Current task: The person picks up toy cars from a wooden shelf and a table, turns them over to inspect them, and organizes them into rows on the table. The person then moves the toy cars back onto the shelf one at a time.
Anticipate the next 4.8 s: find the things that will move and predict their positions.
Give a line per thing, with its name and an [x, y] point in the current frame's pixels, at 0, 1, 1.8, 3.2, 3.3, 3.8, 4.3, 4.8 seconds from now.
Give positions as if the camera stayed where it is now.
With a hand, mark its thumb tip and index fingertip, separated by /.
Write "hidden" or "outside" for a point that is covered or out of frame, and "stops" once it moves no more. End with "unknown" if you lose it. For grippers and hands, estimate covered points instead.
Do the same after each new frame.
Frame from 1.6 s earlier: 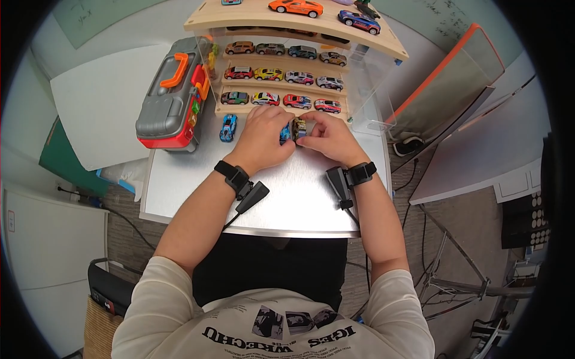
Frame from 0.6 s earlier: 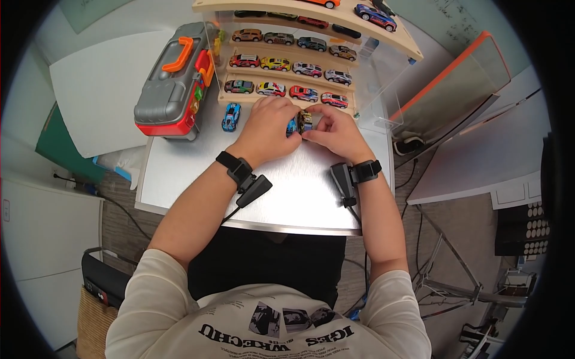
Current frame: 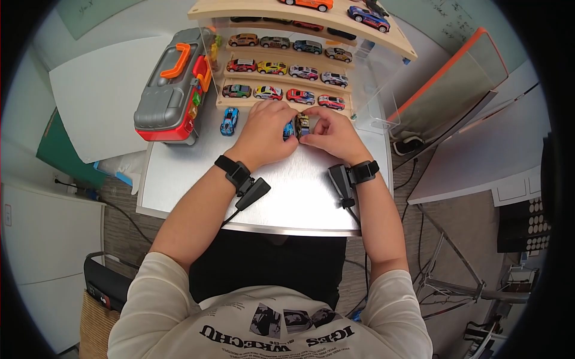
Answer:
left hand: [291, 136]/[295, 113] [290, 137]/[297, 114] [283, 121]/[287, 99] [259, 131]/[251, 120] [253, 130]/[244, 119] [276, 134]/[267, 118] [279, 141]/[279, 124] [276, 141]/[276, 129]
right hand: [303, 141]/[305, 117] [304, 140]/[304, 116] [316, 121]/[317, 119] [312, 121]/[316, 123] stops

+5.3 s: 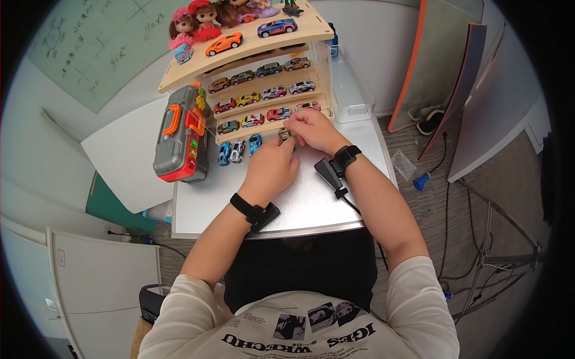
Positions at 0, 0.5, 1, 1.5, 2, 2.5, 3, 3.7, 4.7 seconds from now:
olive-gold toy car: [285, 136] [270, 139] stops
left hand: [293, 158]/[292, 142] [274, 155]/[275, 150] [273, 155]/[276, 142] [255, 161]/[254, 143] [256, 159]/[252, 142] [244, 158]/[240, 142] [242, 154]/[242, 139] stops

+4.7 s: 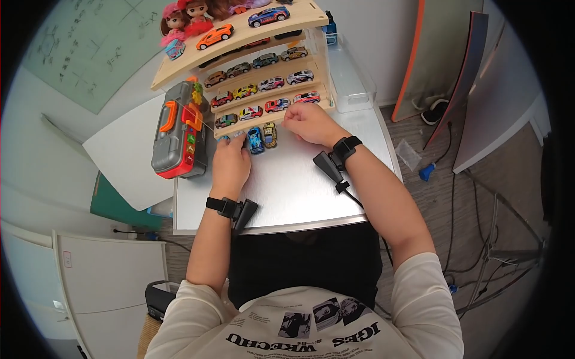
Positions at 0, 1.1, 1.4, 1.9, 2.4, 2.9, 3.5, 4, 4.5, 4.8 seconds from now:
red and white toy car: [306, 98] [306, 98] [306, 98] [305, 102] [290, 133] [283, 133] stops
left hand: [242, 149]/[242, 133] [236, 148]/[231, 136] [267, 149]/[265, 146] [296, 169]/[293, 169] [289, 174]/[284, 176] [260, 148]/[261, 136] [263, 146]/[263, 133] [256, 150]/[256, 123] stops
right hand: [283, 122]/[288, 126] [283, 123]/[287, 126] [288, 115]/[290, 117] [305, 107]/[312, 97] [285, 138]/[306, 137] [277, 133]/[293, 139] [285, 115]/[293, 119] [290, 116]/[283, 109] [293, 111]/[287, 107] [288, 112]/[283, 108]

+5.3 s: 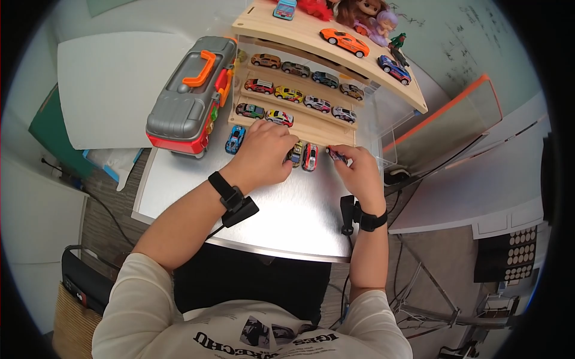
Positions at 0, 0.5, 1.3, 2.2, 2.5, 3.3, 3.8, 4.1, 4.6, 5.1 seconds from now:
red and blue toy car: [338, 156] [329, 162] [321, 163] stops
yellow, white and red toy car: [279, 118] [279, 118] [279, 118] [346, 172] [340, 171] [337, 166] stops
green and gray toy car: [250, 110] [250, 110] [250, 110] [250, 110] [250, 110] [250, 110] [249, 111] [272, 110] [353, 177] [352, 171]
left hand: [286, 161]/[294, 142] [288, 161]/[294, 142] [282, 151]/[285, 139] [279, 135]/[278, 137] [277, 135]/[278, 136] [280, 137]/[278, 141] [275, 150]/[270, 153] [277, 154]/[272, 157] [278, 154]/[277, 158] [278, 150]/[278, 154]
right hand: [339, 161]/[337, 149] [326, 174]/[332, 154] [316, 149]/[320, 132] [348, 179]/[353, 169] [342, 179]/[344, 163] [330, 149]/[334, 133] [259, 118]/[261, 110] [286, 120]/[290, 116] [357, 183]/[365, 185] [355, 182]/[358, 169]

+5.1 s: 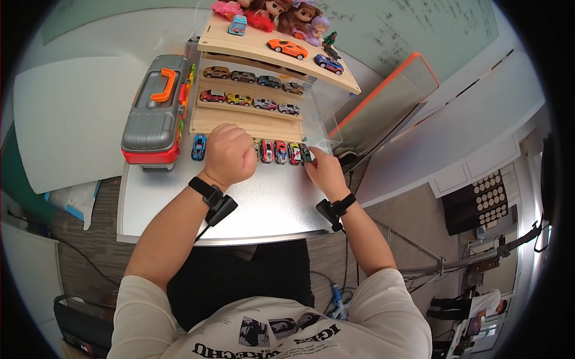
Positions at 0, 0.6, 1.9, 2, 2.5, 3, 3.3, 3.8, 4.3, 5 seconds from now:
olive-gold toy car: [256, 148] hidden hidden hidden hidden hidden hidden hidden [246, 152] [241, 150]
left hand: [244, 145]/[245, 149] [252, 155]/[251, 157] [262, 171]/[258, 163] [263, 174]/[258, 166] [263, 175]/[256, 166] [275, 190]/[271, 185] [277, 190]/[273, 187] [276, 190]/[273, 185] [274, 189]/[270, 187] [278, 195]/[270, 195]
right hand: [310, 163]/[310, 153] [291, 161]/[288, 148] [205, 157]/[202, 137] [208, 159]/[205, 140] [215, 161]/[211, 146] [240, 163]/[237, 147] [229, 166]/[227, 147] [227, 165]/[223, 144] [239, 160]/[236, 140] [246, 164]/[243, 147]

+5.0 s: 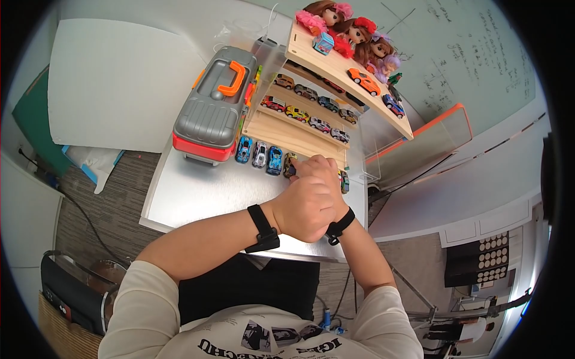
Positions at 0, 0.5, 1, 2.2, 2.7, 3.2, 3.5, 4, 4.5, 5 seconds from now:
left hand: [323, 219]/[318, 218] [322, 217]/[318, 216] [317, 222]/[314, 222] [316, 220]/[313, 220] [317, 220]/[313, 220] [315, 218]/[312, 219] stops
right hand: [293, 180]/[294, 163] [294, 178]/[294, 160] [317, 182]/[317, 170] [327, 187]/[327, 174] [320, 185]/[317, 173] [338, 188]/[342, 181] [335, 190]/[334, 181] [331, 187]/[331, 174] [345, 194]/[345, 178] [341, 191]/[342, 175]

